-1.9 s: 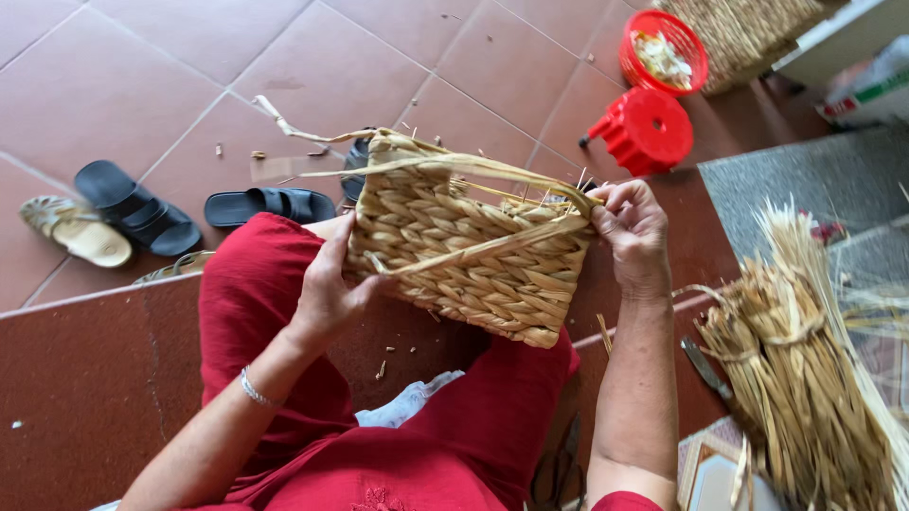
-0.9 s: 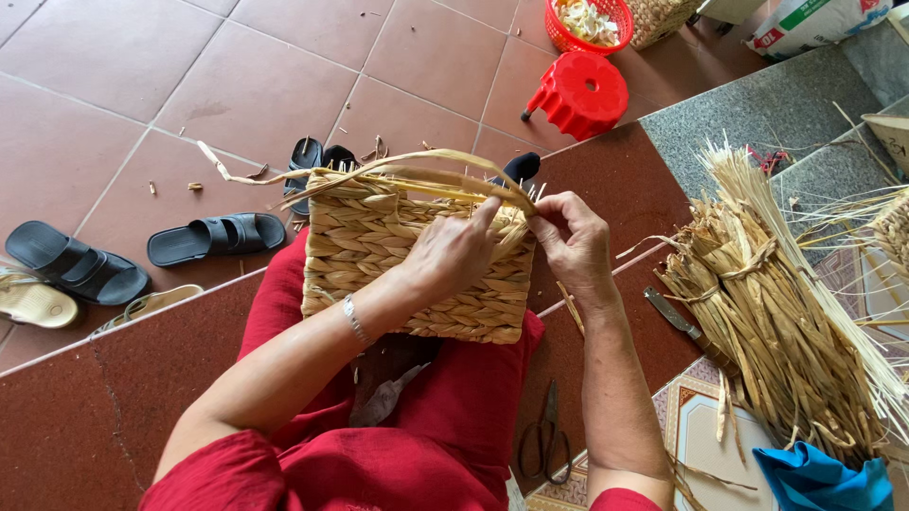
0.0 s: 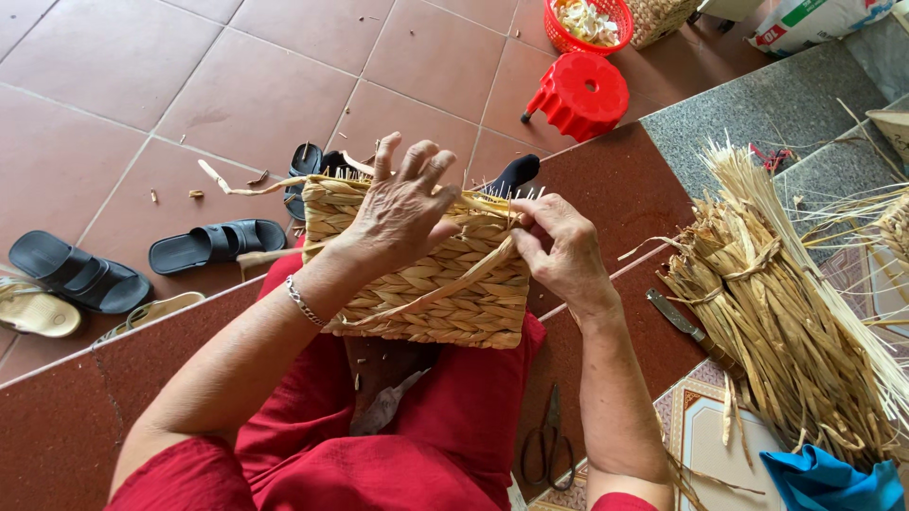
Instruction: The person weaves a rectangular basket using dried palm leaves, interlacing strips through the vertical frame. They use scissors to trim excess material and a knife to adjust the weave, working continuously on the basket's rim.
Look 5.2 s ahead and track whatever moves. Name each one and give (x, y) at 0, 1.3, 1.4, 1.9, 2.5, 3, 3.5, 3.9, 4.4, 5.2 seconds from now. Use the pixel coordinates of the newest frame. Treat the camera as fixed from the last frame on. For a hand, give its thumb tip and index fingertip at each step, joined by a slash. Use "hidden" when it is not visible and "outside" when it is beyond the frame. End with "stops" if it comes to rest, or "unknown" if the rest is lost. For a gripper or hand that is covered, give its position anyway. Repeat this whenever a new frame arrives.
rectangular woven basket: (416, 264) (417, 262) (418, 264) (416, 264) (420, 268) (424, 263) (422, 260) (423, 262) (421, 262) (429, 279)
left hand: (452, 232)/(447, 192) (468, 254)/(474, 229) (476, 221)/(475, 208) (492, 245)/(498, 232) (417, 252)/(421, 240) (382, 272)/(401, 243) (373, 264)/(387, 228) (362, 247)/(357, 241) (454, 231)/(471, 203) (461, 289)/(478, 276)
right hand: (516, 233)/(513, 210) (512, 212)/(511, 205) (516, 214)/(515, 207) (503, 206)/(506, 202) (498, 210)/(504, 216) (498, 209)/(499, 199) (494, 238)/(483, 217) (483, 240)/(484, 232) (475, 250)/(482, 244) (471, 289)/(493, 286)

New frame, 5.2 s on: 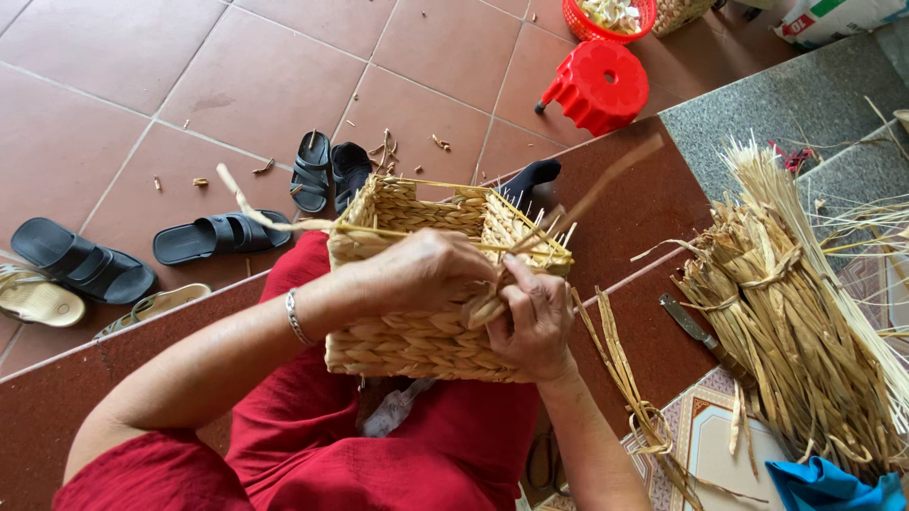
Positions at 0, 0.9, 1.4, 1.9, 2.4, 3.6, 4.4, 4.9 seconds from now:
rectangular woven basket: (440, 284) (432, 284) (430, 285) (428, 284) (424, 275) stops
left hand: (473, 295)/(492, 283) (439, 201)/(418, 195) (415, 197)/(417, 170) (436, 237)/(432, 238) (428, 249)/(409, 232) (459, 269)/(445, 253) (436, 226)/(444, 214) (458, 244)/(488, 206)
right hand: (483, 294)/(506, 293) (500, 282)/(536, 272) (552, 274)/(567, 272) (530, 261)/(531, 230) (527, 243)/(528, 214) (509, 271)/(530, 251) (537, 263)/(552, 279) (526, 286)/(535, 299)

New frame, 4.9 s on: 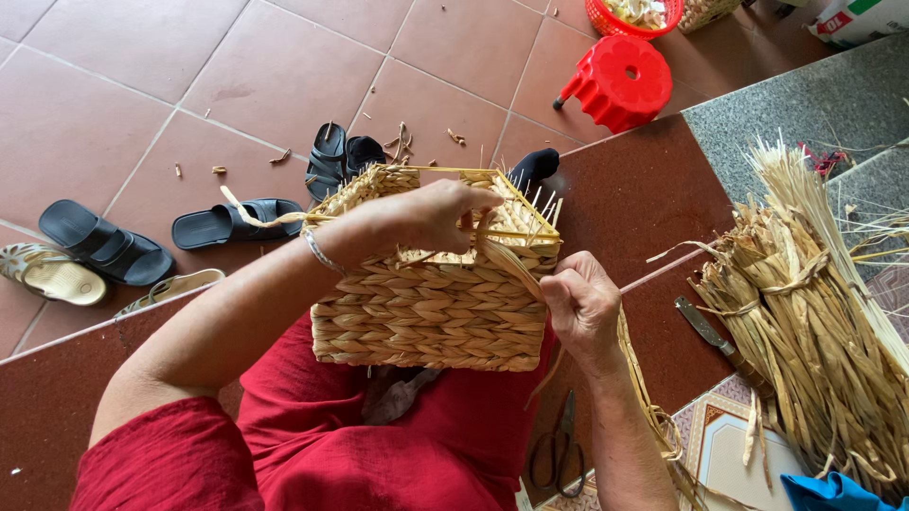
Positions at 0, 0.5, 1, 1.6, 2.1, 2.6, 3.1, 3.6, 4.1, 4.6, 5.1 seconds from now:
rectangular woven basket: (432, 273) (435, 271) (431, 272) (434, 271) (435, 270) (433, 269) (395, 268) (403, 267) (424, 268) stops
long dried palm leaf strip: hidden hidden hidden hidden hidden hidden (633, 404) (636, 398) (657, 321) (597, 290) (631, 276)
left hand: (469, 238)/(501, 200) (513, 180)/(515, 173) (539, 217)/(521, 233) (549, 201)/(541, 195) (474, 240)/(487, 233) (487, 235)/(486, 234) (433, 219)/(438, 226) (423, 228)/(438, 211) (456, 273)/(482, 248) (486, 267)/(500, 230) (499, 315)/(528, 274)
right hand: (537, 283)/(546, 296) (519, 270)/(519, 242) (515, 265)/(525, 256) (523, 242)/(526, 238) (526, 236)/(531, 241) (566, 240)/(579, 235) (648, 294)/(644, 297) (597, 316)/(600, 317) (644, 321)/(656, 311) (576, 273)/(586, 269) (600, 263)/(610, 258)

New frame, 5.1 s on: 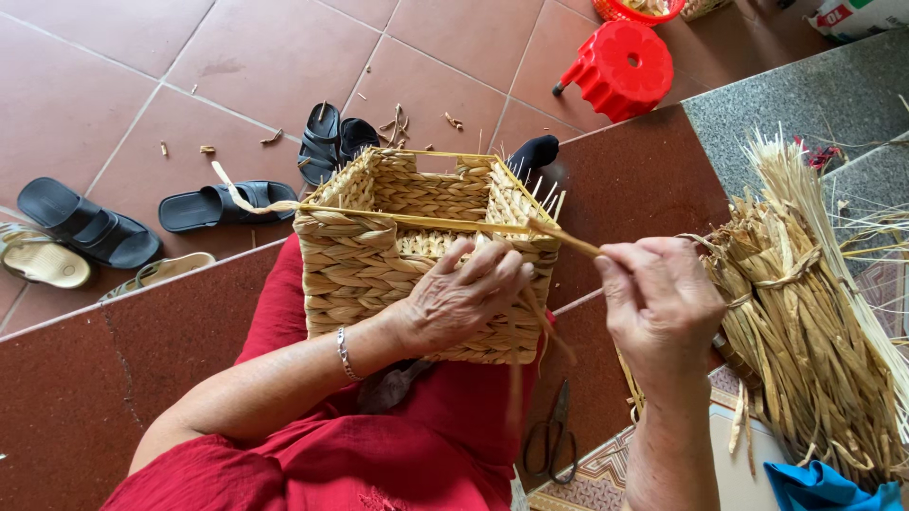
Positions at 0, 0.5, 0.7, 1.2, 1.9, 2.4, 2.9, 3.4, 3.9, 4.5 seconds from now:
long dried palm leaf strip: (632, 270) (537, 326) (498, 301) (339, 354) (356, 324) (352, 305) (353, 297) (404, 257) (552, 242) (486, 226)
left hand: (495, 305)/(526, 265) (495, 284)/(507, 261) (412, 204)/(430, 204) (436, 242)/(430, 238) (494, 198)/(484, 182) (479, 212)/(500, 215) (506, 230)/(523, 225) (468, 221)/(462, 238) (461, 242)/(480, 233) (454, 256)/(496, 220)
right hand: (600, 255)/(609, 250) (516, 299)/(524, 276) (529, 277)/(528, 261) (555, 168)/(554, 164) (530, 188)/(521, 169) (541, 249)/(539, 238) (523, 247)/(530, 231) (623, 268)/(627, 269) (760, 301)/(771, 313) (743, 305)/(750, 312)

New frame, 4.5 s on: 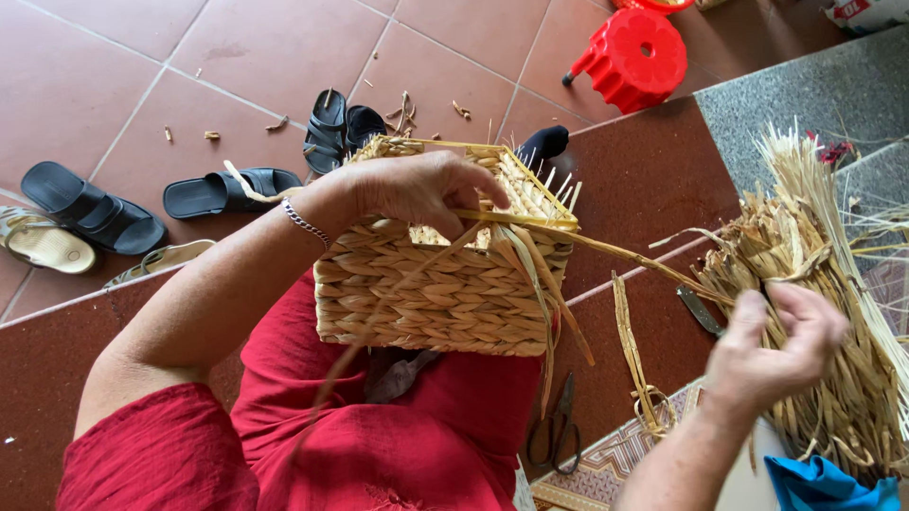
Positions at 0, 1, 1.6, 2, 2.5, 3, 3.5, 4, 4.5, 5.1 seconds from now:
rectangular woven basket: (440, 253) (437, 251) (435, 250) (434, 252) (427, 248) (425, 248) (426, 251) (421, 249) stops
long dried palm leaf strip: (497, 219) (543, 230) (549, 240) (546, 245) (546, 262) (541, 264) (543, 244) (546, 249) (551, 252) (553, 272)
left hand: (464, 248)/(507, 212) (499, 247)/(510, 211) (490, 232)/(540, 214) (515, 271)/(521, 234) (533, 237)/(531, 227) (537, 231)/(523, 219) (535, 214)/(527, 197) (533, 216)/(523, 211) (527, 221)/(521, 216) (526, 242)/(527, 234)
right hand: (753, 302)/(760, 309) (527, 271)/(534, 255) (572, 256)/(569, 228) (574, 215)/(574, 204) (549, 225)/(579, 238) (546, 243)/(557, 250) (579, 249)/(590, 246) (556, 277)/(561, 268) (598, 289)/(598, 277) (569, 271)/(574, 264)

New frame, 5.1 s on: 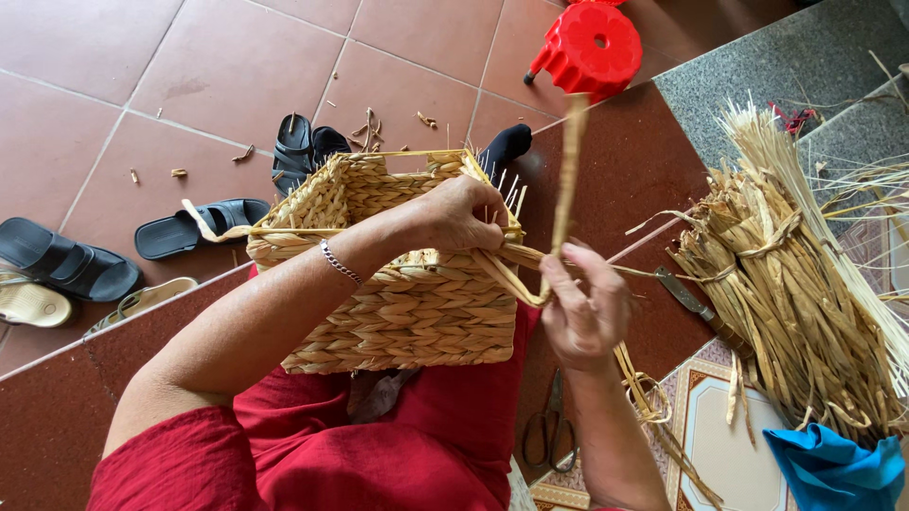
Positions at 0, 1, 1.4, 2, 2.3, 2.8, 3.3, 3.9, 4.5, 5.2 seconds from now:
rectangular woven basket: (389, 267) (396, 266) (393, 270) (392, 270) (391, 271) (394, 265) (398, 264) (387, 264) (388, 261) (409, 260)
left hand: (496, 243)/(498, 235) (498, 232)/(516, 228) (497, 233)/(509, 230) (504, 232)/(490, 224) (497, 232)/(483, 217) (459, 205)/(464, 228) (471, 225)/(467, 233) (473, 243)/(467, 232) (500, 231)/(474, 233) (304, 248)/(282, 209)
right hand: (540, 267)/(543, 260) (509, 257)/(515, 245) (521, 262)/(525, 243) (523, 240)/(511, 234) (525, 239)/(519, 234) (528, 225)/(539, 232) (552, 204)/(556, 214) (620, 210)/(596, 203) (573, 218)/(592, 206) (576, 239)/(594, 215)

